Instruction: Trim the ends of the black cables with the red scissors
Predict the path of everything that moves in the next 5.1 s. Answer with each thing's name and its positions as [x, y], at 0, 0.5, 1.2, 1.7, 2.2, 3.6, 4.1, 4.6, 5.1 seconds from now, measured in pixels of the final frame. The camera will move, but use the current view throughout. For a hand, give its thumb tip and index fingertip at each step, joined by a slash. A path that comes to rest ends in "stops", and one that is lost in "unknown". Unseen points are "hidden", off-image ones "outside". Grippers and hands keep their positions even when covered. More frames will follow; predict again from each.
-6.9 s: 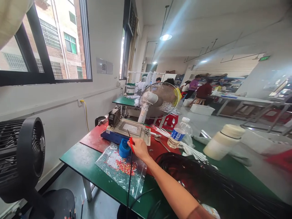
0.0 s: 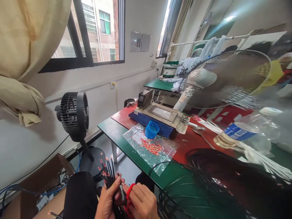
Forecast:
red scissors: [129, 196] [137, 205] [137, 203] [135, 203] [143, 188] [267, 185] [140, 173] stops
bundle of black cables with stripped ends: [109, 178] [109, 178] [110, 178] [111, 179] [115, 188] [114, 180] [117, 187] [115, 187] [116, 178]
left hand: [119, 176]/[123, 180] [119, 179]/[119, 178] [120, 181]/[119, 177] [122, 183]/[121, 182] [127, 190]/[124, 189] [123, 180]/[122, 177] [128, 189]/[125, 187] [125, 189]/[126, 187] [126, 177]/[127, 185]
right hand: [132, 193]/[125, 186] [127, 197]/[129, 210] [129, 190]/[126, 208] [131, 187]/[124, 209] [137, 175]/[134, 193] [235, 168]/[235, 172] [129, 176]/[130, 177] [130, 176]/[130, 178] [129, 178]/[127, 177]

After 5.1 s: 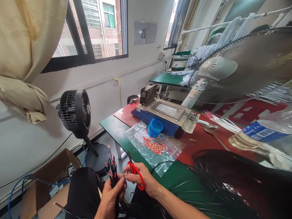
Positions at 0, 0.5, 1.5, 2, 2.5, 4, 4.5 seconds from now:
red scissors: [136, 173] [135, 173] [134, 174] [135, 180] [135, 174] [130, 186] [133, 178]
bundle of black cables with stripped ends: [113, 176] [110, 176] [112, 178] [113, 178] [110, 177] [106, 175] [111, 177]
single black cable: [123, 181] [121, 180] [123, 181] [123, 182] [122, 181] [117, 177] [122, 181]
left hand: [123, 176]/[125, 184] [120, 176]/[121, 179] [123, 179]/[121, 172] [123, 178]/[124, 177] [121, 176]/[122, 182] [117, 173]/[116, 176] [121, 178]/[124, 178]
right hand: [126, 178]/[124, 176] [125, 176]/[124, 175] [125, 177]/[125, 177] [124, 176]/[128, 179] [125, 175]/[123, 175] [124, 185]/[134, 191] [125, 173]/[127, 184]

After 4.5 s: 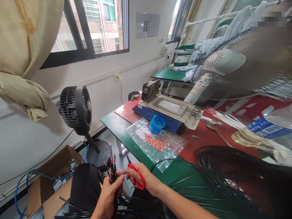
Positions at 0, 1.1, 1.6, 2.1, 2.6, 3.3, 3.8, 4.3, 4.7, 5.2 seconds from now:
red scissors: [135, 173] [136, 175] [136, 173] [136, 172] [136, 174] [135, 173] [135, 174] [135, 173] [135, 173] [132, 180]
left hand: [123, 173]/[125, 174] [124, 177]/[126, 184] [123, 174]/[125, 178] [123, 173]/[125, 176] [123, 174]/[125, 177] [122, 175]/[125, 174] [121, 173]/[123, 173] [122, 174]/[125, 173] [121, 173]/[124, 173] [121, 173]/[120, 168]
right hand: [126, 169]/[128, 179] [127, 172]/[130, 181] [128, 168]/[130, 179] [129, 168]/[129, 177] [128, 172]/[132, 180] [127, 171]/[131, 179] [126, 172]/[130, 180] [126, 169]/[130, 179] [127, 170]/[130, 178] [127, 177]/[127, 177]

